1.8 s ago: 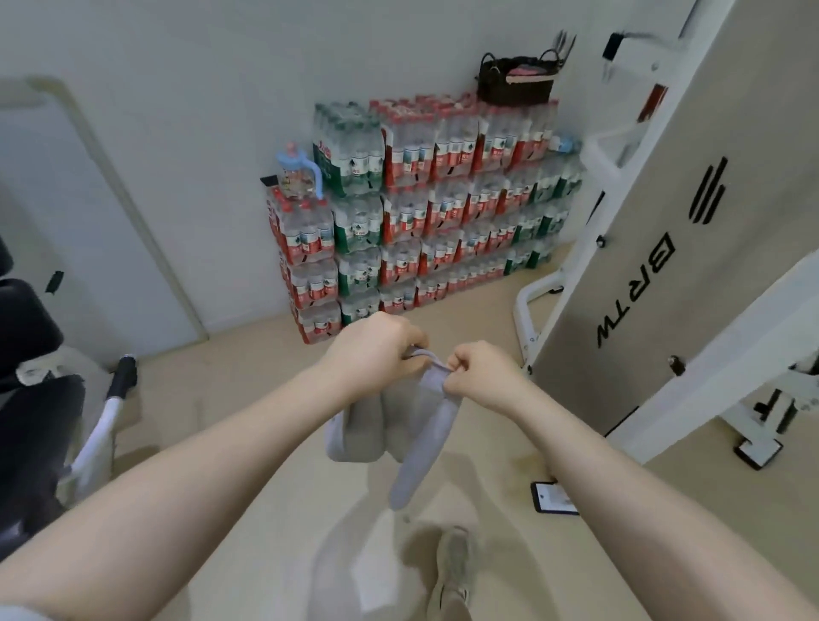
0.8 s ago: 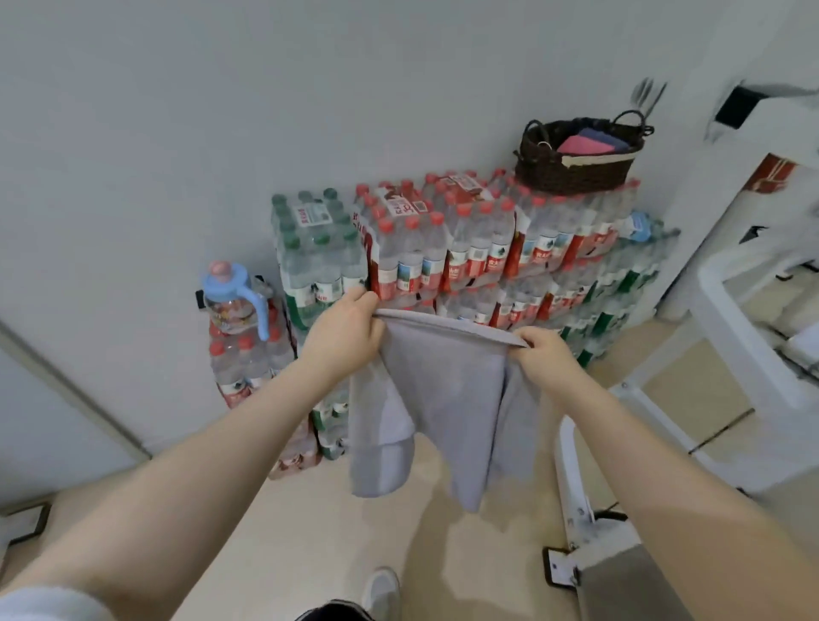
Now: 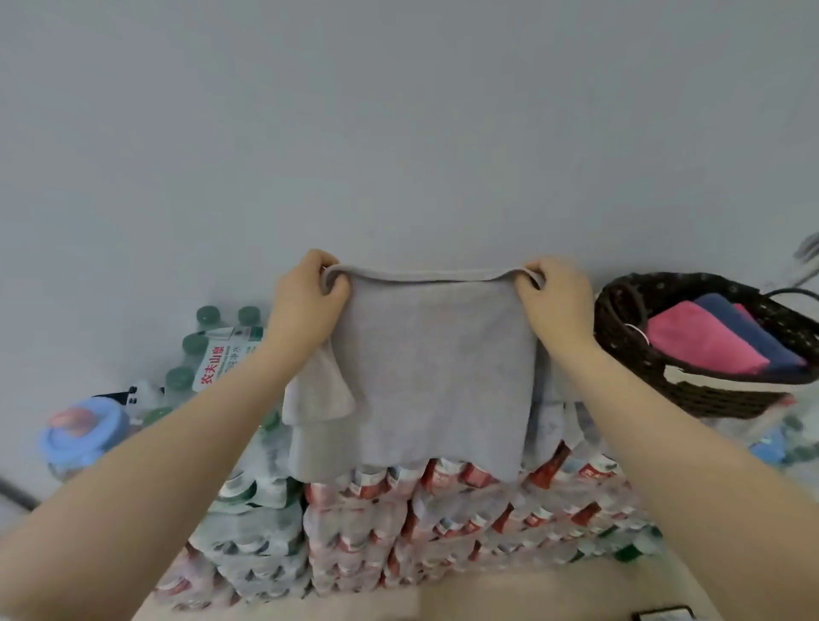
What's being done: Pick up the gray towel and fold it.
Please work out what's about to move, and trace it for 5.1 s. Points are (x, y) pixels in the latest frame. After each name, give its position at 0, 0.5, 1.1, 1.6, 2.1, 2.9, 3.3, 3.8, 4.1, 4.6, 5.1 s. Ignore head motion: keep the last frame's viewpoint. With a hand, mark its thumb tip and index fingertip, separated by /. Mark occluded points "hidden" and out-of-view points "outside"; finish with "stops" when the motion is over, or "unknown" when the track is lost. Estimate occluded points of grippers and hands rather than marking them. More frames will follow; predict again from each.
gray towel: (433, 371) (445, 365) (376, 378) (298, 375) (335, 396) (354, 371) (359, 368) (360, 372) (355, 385) (317, 373) (279, 386)
left hand: (336, 270)/(337, 263) (349, 369)/(323, 361) (316, 376)/(328, 353) (173, 325)/(172, 348) (235, 356)/(249, 353) (501, 361)/(489, 327) (483, 335)/(455, 306) (517, 365)/(495, 340) (510, 429)/(503, 394) (392, 409)/(386, 387) (118, 463)/(138, 445)
right hand: (522, 270)/(521, 269) (337, 366)/(344, 339) (306, 267)/(311, 258) (235, 250)/(231, 239) (308, 337)/(305, 329) (545, 325)/(544, 333) (547, 314)/(543, 306) (559, 385)/(557, 375) (556, 443)/(566, 450) (447, 360)/(466, 379) (185, 405)/(197, 410)

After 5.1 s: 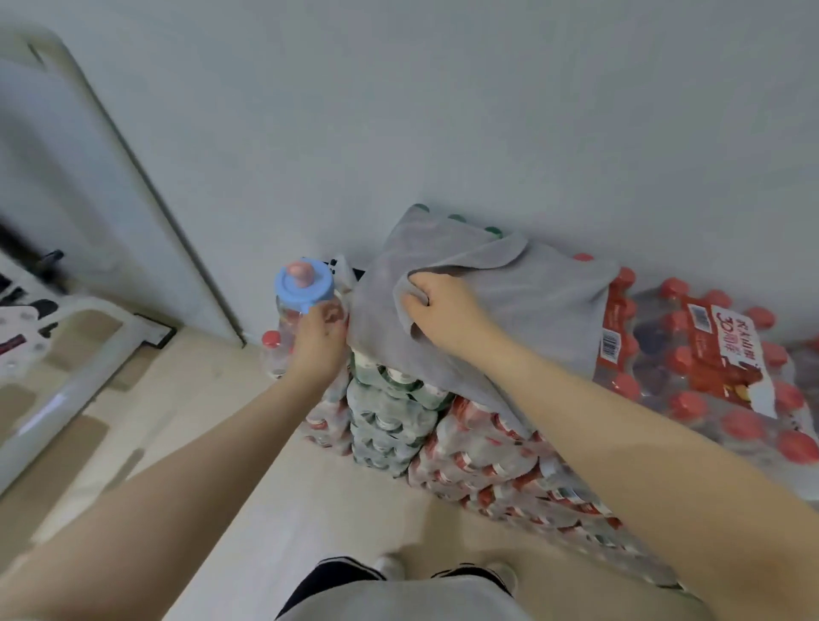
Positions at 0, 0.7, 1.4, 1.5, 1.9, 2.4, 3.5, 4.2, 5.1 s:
gray towel: (505, 307) (493, 306) (512, 313) (511, 315) (511, 317) (537, 316) outside (639, 497) (620, 351)
left hand: (340, 322)/(354, 313) (372, 335)/(361, 350) (408, 332)/(424, 325) (408, 333)/(427, 327) (413, 331)/(427, 328) (461, 344)/(477, 345) (411, 543)/(433, 577) (509, 350)/(524, 354) (565, 229)/(535, 220)
right hand: (411, 293)/(430, 303) (407, 334)/(403, 324) (417, 343)/(406, 332) (419, 341)/(408, 328) (428, 345)/(411, 332) (477, 371)/(474, 352) outside outside (743, 294)/(773, 284)

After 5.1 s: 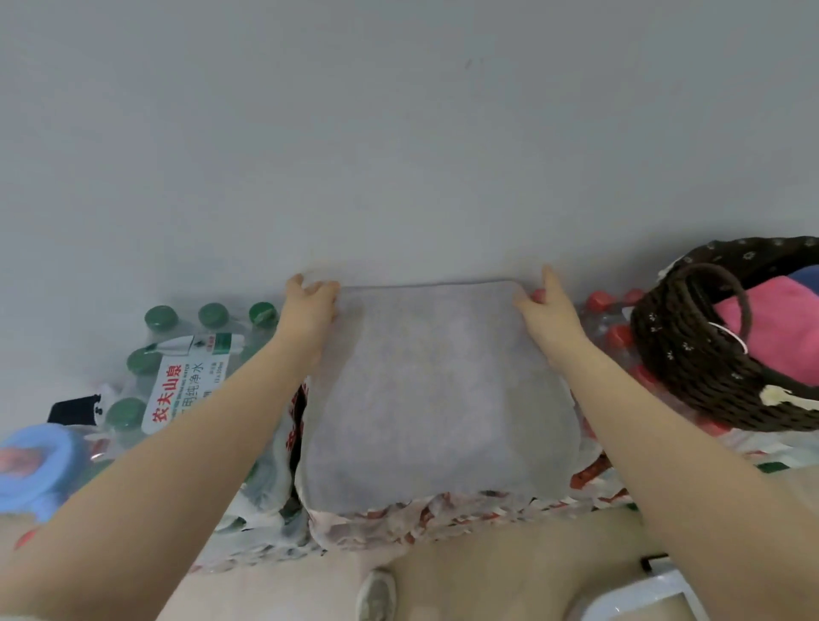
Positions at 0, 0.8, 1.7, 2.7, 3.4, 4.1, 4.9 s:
gray towel: (435, 391) (443, 414) (479, 491) (454, 367) (437, 358) (455, 363) (422, 366)
left hand: (331, 286)/(304, 279) (332, 491)/(325, 489) (333, 589)/(369, 564) (343, 313)/(347, 324) (413, 325)/(416, 307) (498, 389)/(451, 306) (440, 341)/(410, 283)
right hand: (516, 293)/(538, 269) (555, 480)/(546, 465) (658, 542)/(641, 530) (568, 314)/(561, 324) (442, 326)/(447, 295) (545, 355)/(564, 350) (441, 345)/(450, 340)

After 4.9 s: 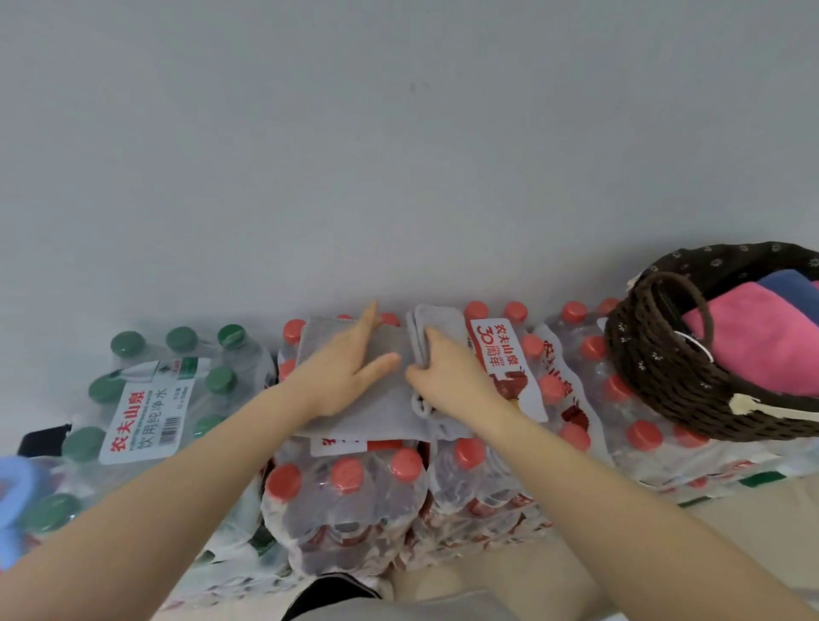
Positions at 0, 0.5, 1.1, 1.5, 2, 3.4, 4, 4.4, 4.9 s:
gray towel: (390, 384) (361, 376) (325, 360) (291, 367) (347, 375) (372, 356) (585, 301) outside (737, 341)
left hand: (406, 358)/(378, 300) (335, 354)/(300, 362) (281, 311)/(274, 330) (246, 320)/(252, 334) (345, 325)/(350, 340) (359, 380)/(373, 337) (561, 267)/(546, 242) (787, 244)/(781, 206) (730, 303)/(725, 294)
right hand: (409, 362)/(418, 356) (372, 353)/(388, 349) (333, 341)/(352, 297) (290, 352)/(317, 310) (359, 317)/(329, 327) (395, 391)/(398, 354) (639, 280)/(668, 239) outside (768, 364)/(789, 335)

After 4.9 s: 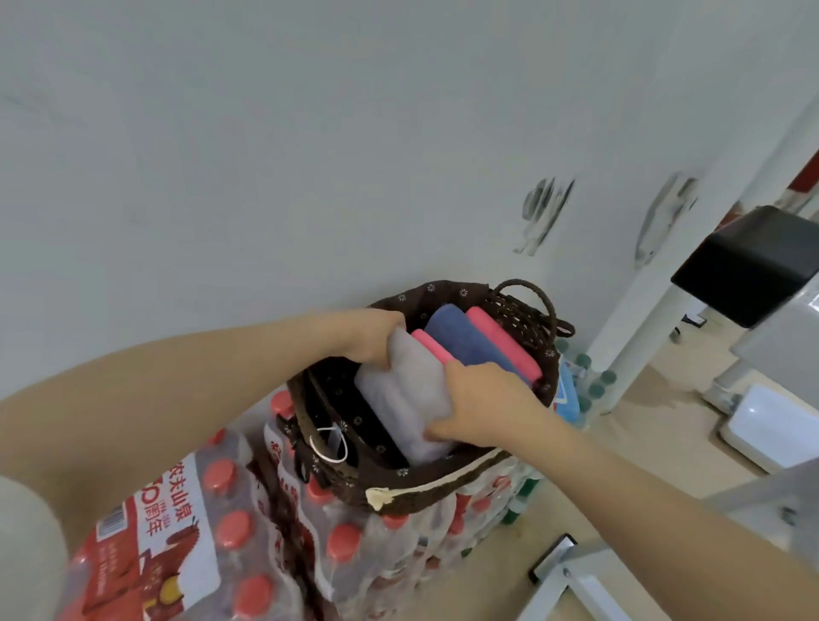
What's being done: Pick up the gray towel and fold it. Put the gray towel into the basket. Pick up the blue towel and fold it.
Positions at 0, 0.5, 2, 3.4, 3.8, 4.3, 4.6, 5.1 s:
left hand: (394, 360)/(396, 347) (389, 378)/(431, 345) (379, 375)/(376, 346) unknown
right hand: (424, 419)/(446, 375) (418, 408)/(430, 372) (406, 401)/(397, 352) unknown

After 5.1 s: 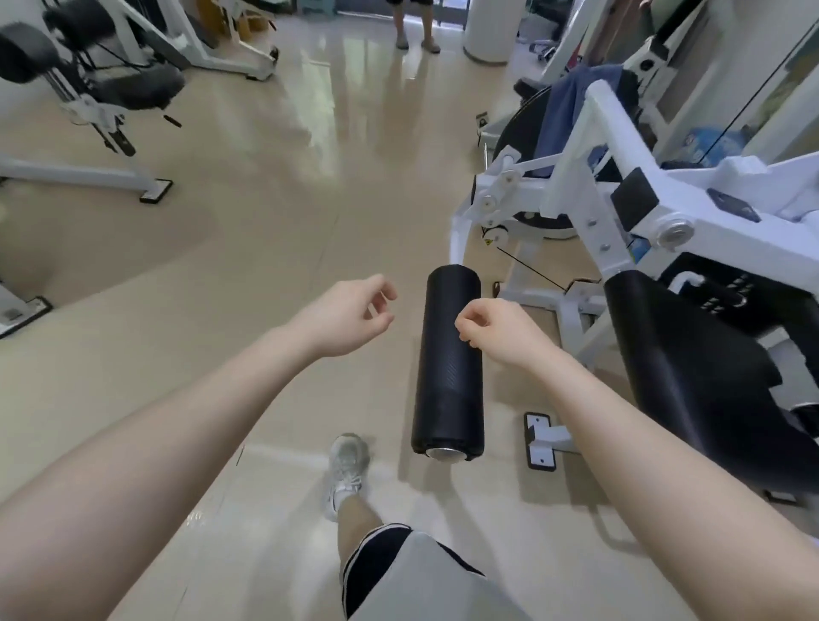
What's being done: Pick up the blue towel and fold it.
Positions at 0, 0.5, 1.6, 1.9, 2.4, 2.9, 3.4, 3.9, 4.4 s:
blue towel: (569, 115) (569, 115) (568, 115) (561, 111) (479, 92) (416, 135) (356, 215) (261, 367) outside
left hand: (391, 308)/(393, 295) (390, 146)/(396, 146) (546, 82)/(552, 78) (544, 76)/(555, 70) (495, 51)/(506, 43) (444, 89)/(433, 80) (361, 150)/(340, 155) (280, 338)/(274, 324) outside
right hand: (461, 317)/(456, 326) (451, 145)/(449, 156) (570, 72)/(592, 65) (567, 72)/(569, 78) (495, 34)/(497, 32) (436, 77)/(435, 77) (352, 150)/(340, 146) (287, 339)/(269, 321) outside

